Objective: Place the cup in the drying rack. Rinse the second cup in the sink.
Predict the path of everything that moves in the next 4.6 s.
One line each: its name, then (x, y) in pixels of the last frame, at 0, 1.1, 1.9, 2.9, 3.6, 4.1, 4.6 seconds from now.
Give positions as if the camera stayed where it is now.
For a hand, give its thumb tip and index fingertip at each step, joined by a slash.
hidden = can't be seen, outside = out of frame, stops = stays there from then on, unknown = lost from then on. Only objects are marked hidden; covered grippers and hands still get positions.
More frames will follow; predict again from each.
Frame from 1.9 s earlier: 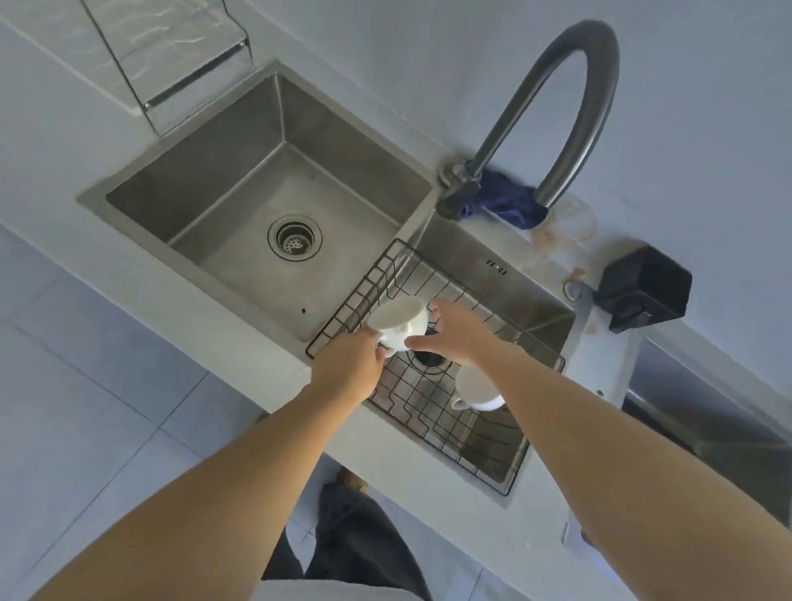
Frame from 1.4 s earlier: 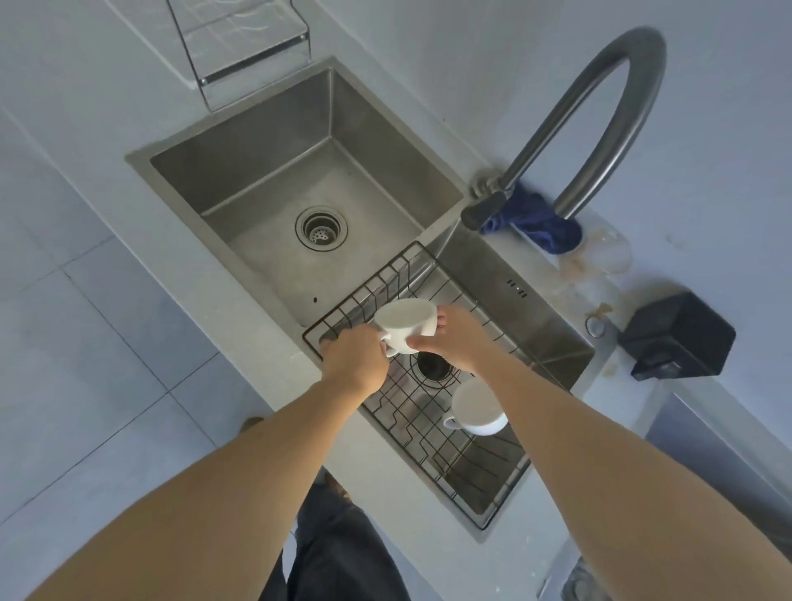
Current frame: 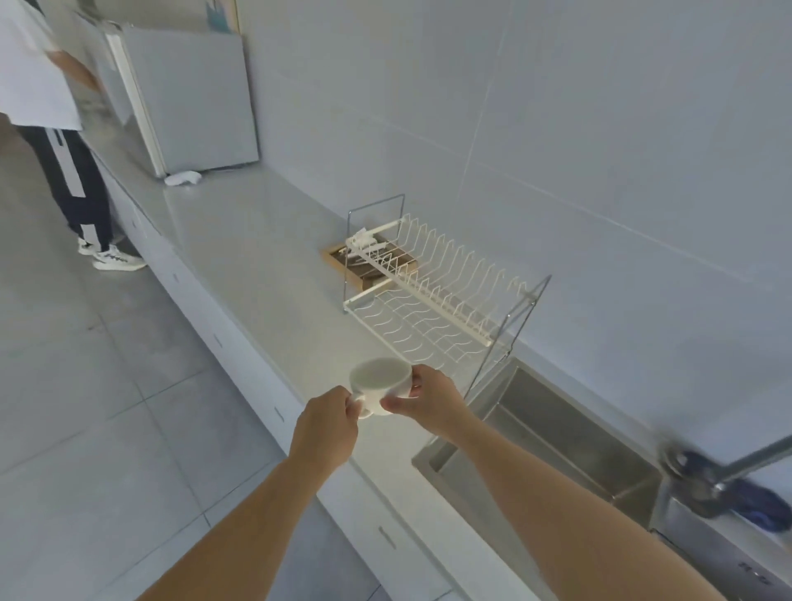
wide white cup: (380, 384) (388, 293) stops
left hand: (352, 398)/(347, 417) (368, 307)/(363, 310) (373, 308)/(370, 311) (469, 499)/(473, 459) outside outside outside
right hand: (381, 404)/(398, 379) (389, 318)/(399, 296) (395, 319)/(406, 301) (508, 552)/(564, 538) outside outside outside

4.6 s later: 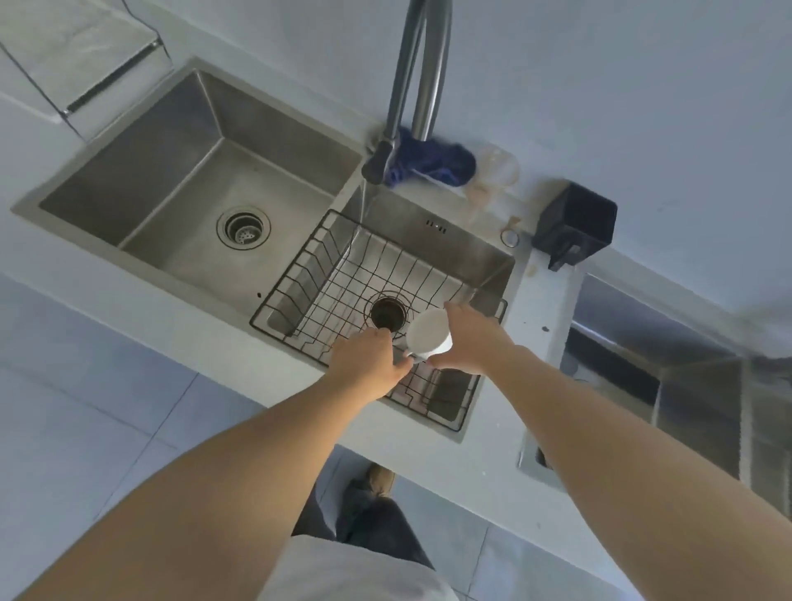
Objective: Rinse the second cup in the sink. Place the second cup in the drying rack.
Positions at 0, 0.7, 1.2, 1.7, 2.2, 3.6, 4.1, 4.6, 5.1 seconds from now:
smaller white cup: (429, 333) (427, 330) (424, 318) (284, 242) outside outside (1, 16) stops
left hand: (412, 356)/(382, 346) (407, 357)/(399, 351) (397, 337)/(393, 341) (239, 270)/(243, 276) outside outside outside outside outside
right hand: (427, 365)/(444, 313) (428, 358)/(440, 316) (428, 349)/(431, 307) (284, 287)/(280, 234) outside outside outside outside/(30, 31) outside

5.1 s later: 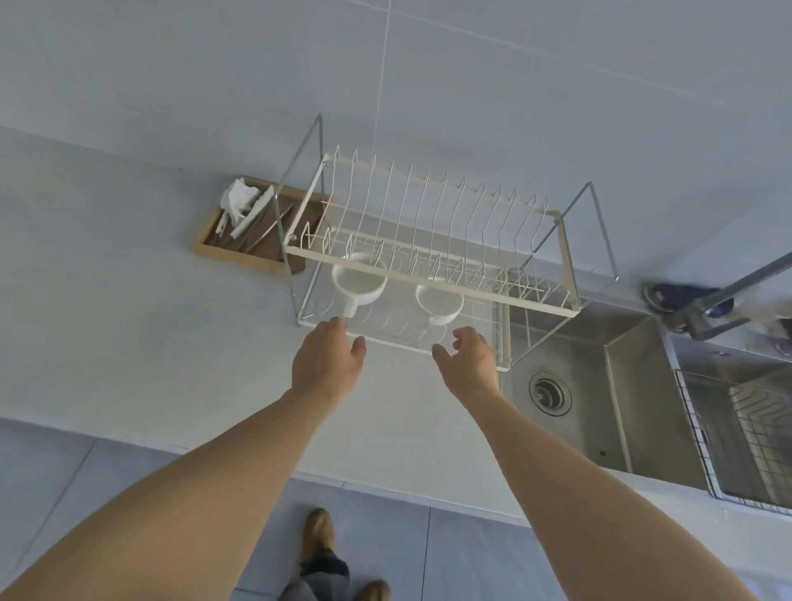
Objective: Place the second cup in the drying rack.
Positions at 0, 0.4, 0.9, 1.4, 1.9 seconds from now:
left hand: (358, 336)/(343, 328) (351, 313)/(336, 320) (357, 305)/(345, 320) (354, 303)/(346, 317) (362, 303)/(352, 316)
right hand: (438, 345)/(454, 334) (418, 329)/(447, 333) (425, 321)/(443, 324) (432, 319)/(441, 316) (433, 318)/(443, 313)

